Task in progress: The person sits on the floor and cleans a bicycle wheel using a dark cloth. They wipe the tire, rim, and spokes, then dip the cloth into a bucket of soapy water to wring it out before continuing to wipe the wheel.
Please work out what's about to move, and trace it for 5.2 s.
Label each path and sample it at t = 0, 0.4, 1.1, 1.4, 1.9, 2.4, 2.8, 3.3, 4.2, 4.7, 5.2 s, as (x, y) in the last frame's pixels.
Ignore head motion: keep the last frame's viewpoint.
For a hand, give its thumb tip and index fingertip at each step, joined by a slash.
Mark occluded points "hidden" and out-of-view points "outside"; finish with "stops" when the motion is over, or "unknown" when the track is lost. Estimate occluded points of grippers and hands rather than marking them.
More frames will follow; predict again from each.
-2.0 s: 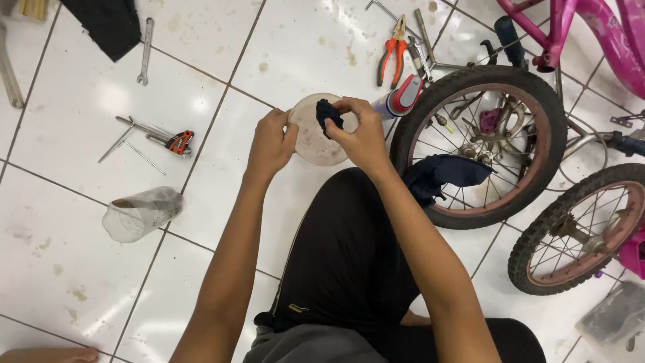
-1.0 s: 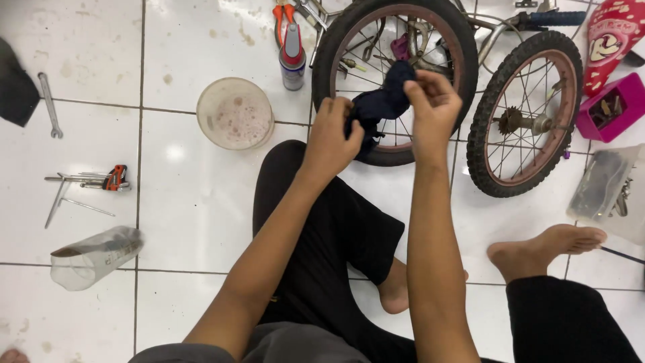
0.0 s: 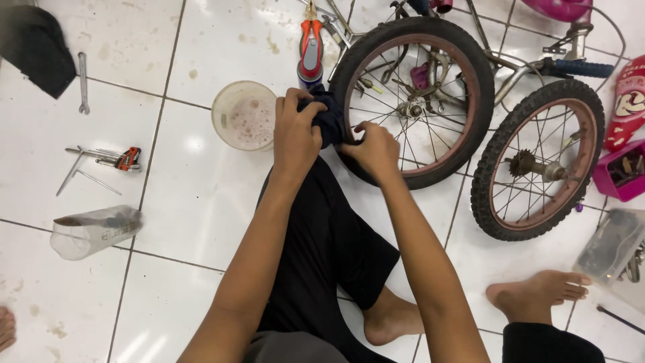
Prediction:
small dark wiping cloth: (350, 153) (393, 165) (478, 189) (458, 198) (429, 211) (536, 200) (534, 149) (483, 130) (496, 132) (524, 143) (546, 158)
larger navy rag: (326, 114) (297, 128) (310, 136) stops
knobby bicycle wheel with sprocket: (538, 161) (538, 161) (538, 161) (536, 162) (491, 174) (469, 173) (471, 174) (476, 179) stops
left hand: (308, 125)/(322, 112) (322, 153)/(320, 151) (402, 179)/(408, 164) (418, 181)/(421, 173) (452, 185)/(440, 162) (421, 173)/(421, 148) (427, 164)/(426, 118) (438, 147)/(436, 122) (433, 149)/(428, 122) (438, 148)/(439, 129) (437, 148)/(440, 130)
right hand: (339, 148)/(357, 133) (335, 150)/(358, 145) (464, 172)/(493, 158) (465, 207)/(496, 190) (417, 222)/(436, 206) (546, 175)/(534, 171) (522, 151)/(544, 144) (477, 129)/(487, 116) (489, 133)/(499, 129) (512, 141)/(527, 136) (536, 157)/(548, 159)

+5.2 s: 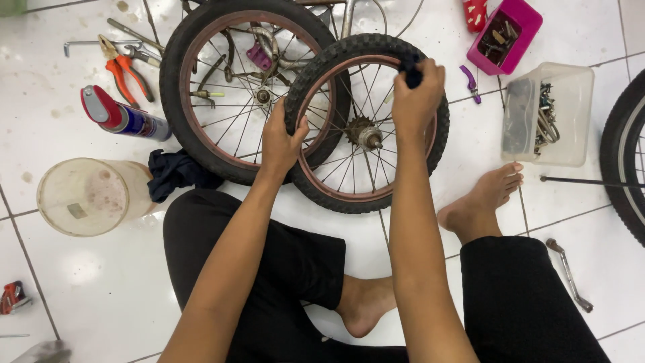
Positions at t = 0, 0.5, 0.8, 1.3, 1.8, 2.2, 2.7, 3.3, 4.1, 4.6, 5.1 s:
small dark wiping cloth: (411, 72) (386, 62) (347, 70) (360, 69) (364, 62) (346, 69) (325, 95) (305, 119) (304, 144) (302, 143) (307, 166)
left hand: (304, 117)/(296, 98) (304, 117)/(296, 97) (306, 117)/(297, 98) (299, 109)/(297, 97) (288, 107)/(298, 96) (290, 105)/(298, 91) (288, 103)/(299, 90) (286, 104)/(296, 89) (282, 110)/(295, 92) stops
right hand: (403, 76)/(412, 71) (381, 66)/(387, 60) (345, 78)/(348, 67) (353, 73)/(358, 62) (360, 65)/(365, 63) (343, 74)/(347, 69) (316, 97)/(318, 84) (306, 122)/(308, 114) (300, 149)/(305, 144) (307, 150)/(309, 143) (309, 171)/(311, 165)

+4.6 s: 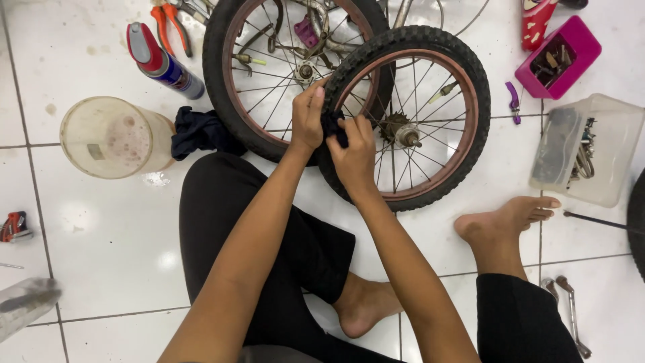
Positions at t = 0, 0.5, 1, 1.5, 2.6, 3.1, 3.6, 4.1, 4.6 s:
small dark wiping cloth: (334, 127) (333, 152) (331, 159) (341, 172) (369, 177) (394, 150) (394, 148) (412, 124) (419, 135)
left hand: (321, 87)/(339, 79) (320, 85)/(335, 86) (336, 92)/(338, 83) (336, 95)/(338, 81) (362, 103)/(340, 83) (359, 103)/(339, 84) (353, 99)/(337, 83) stops
right hand: (336, 135)/(341, 128) (334, 157)/(338, 152) (335, 167)/(340, 162) (342, 180)/(347, 177) (369, 181)/(374, 175) (398, 156)/(399, 147) (399, 155)/(399, 145) (424, 129)/(402, 126) (426, 149)/(420, 126)

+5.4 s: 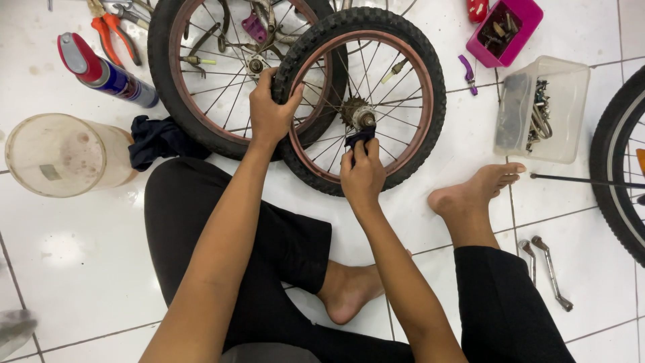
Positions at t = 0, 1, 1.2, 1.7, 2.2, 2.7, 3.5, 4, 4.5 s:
small dark wiping cloth: (361, 137) (377, 107) (388, 112) (379, 113) (390, 121) (384, 136) (373, 137) (354, 144) (326, 158)
knobby bicycle wheel with sprocket: (359, 104) (362, 103) (361, 104) (361, 104) (362, 104) (360, 98) (362, 91) stops
left hand: (302, 85)/(286, 73) (306, 86)/(285, 71) (305, 87)/(287, 72) (302, 87)/(285, 73) (301, 84)/(285, 74) (305, 75)/(288, 61) (293, 140)/(271, 97) (291, 124)/(271, 75) (293, 125)/(271, 77)
right hand: (352, 150)/(356, 144) (393, 123)/(374, 112) (402, 123)/(382, 113) (386, 127)/(378, 104) (392, 133)/(394, 110) (389, 142)/(385, 127) (370, 149)/(371, 134) (354, 154)/(350, 141) (328, 167)/(323, 154)

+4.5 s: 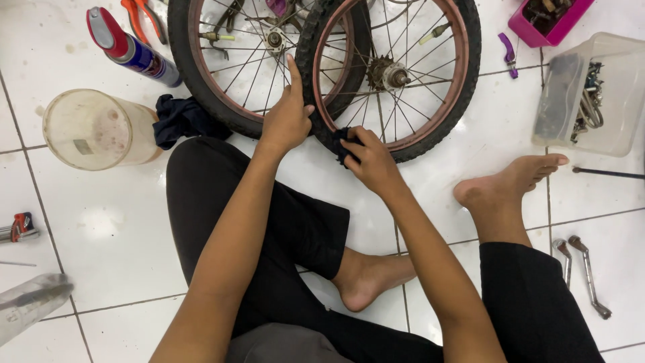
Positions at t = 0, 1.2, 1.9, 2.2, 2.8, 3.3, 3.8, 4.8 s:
small dark wiping cloth: (345, 144) (352, 146) (397, 145) (363, 152) (402, 142) (407, 138) (404, 138) (372, 151)
right hand: (346, 153)/(341, 139) (355, 149)/(355, 138) (399, 148)/(404, 141) (361, 152)/(362, 146) (406, 144)/(406, 136) (410, 142)/(414, 136) (406, 142)/(411, 137) (371, 152)/(376, 146)

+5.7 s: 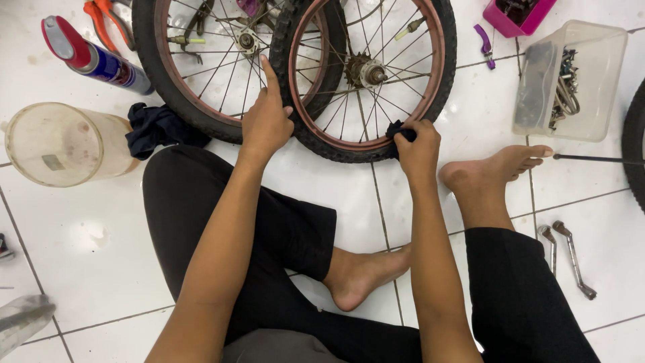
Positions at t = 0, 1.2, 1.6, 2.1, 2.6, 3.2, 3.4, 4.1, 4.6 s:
small dark wiping cloth: (399, 135) (381, 138) (387, 139) (405, 133) (365, 164) (366, 166) (350, 172) (316, 153) (332, 157)
left hand: (286, 113)/(263, 56) (287, 112)/(262, 57) (286, 112)/(263, 57) (289, 109)/(263, 58) (297, 87)/(255, 42) (305, 106)/(263, 60) (294, 79)/(242, 35) (302, 84)/(266, 56) (301, 83)/(264, 56)
right hand: (400, 134)/(401, 126) (385, 141)/(391, 144) (388, 141)/(391, 136) (406, 128)/(407, 115) (360, 153)/(364, 147) (363, 156)/(364, 156) (344, 161)/(341, 151) (321, 146)/(328, 149) (335, 147)/(344, 154)

